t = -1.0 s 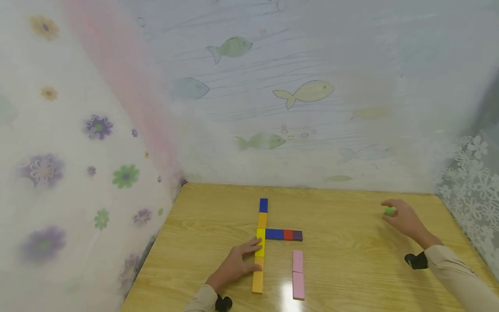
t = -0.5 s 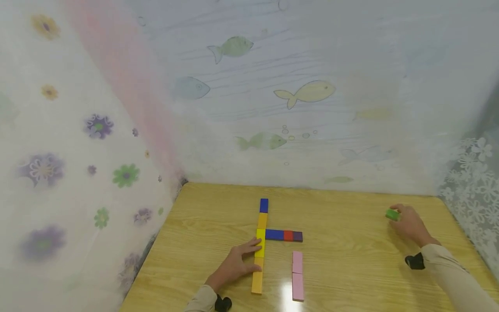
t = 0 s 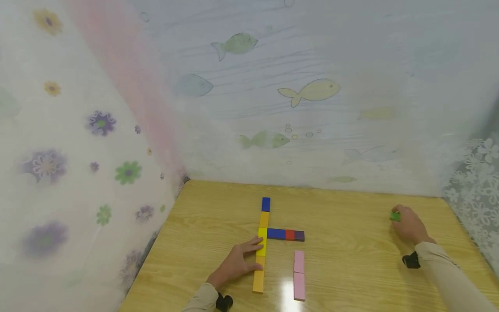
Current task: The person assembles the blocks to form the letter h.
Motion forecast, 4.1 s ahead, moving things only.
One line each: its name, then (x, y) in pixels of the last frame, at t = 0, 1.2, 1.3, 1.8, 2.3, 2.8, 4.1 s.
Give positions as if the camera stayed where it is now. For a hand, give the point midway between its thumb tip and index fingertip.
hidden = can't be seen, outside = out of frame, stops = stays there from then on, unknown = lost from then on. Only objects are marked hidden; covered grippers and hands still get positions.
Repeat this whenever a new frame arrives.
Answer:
small green block: (395, 217) (381, 217) (380, 216) (369, 217) (358, 221) (344, 227) (316, 236)
right hand: (391, 216) (375, 217) (374, 216) (364, 217) (352, 221) (338, 228) (311, 237)

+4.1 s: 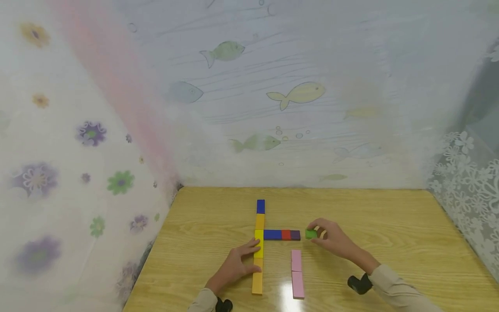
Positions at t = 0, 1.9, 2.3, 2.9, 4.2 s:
small green block: (311, 234) (298, 242) stops
right hand: (306, 235) (293, 244) (292, 246) (292, 248) (291, 268)

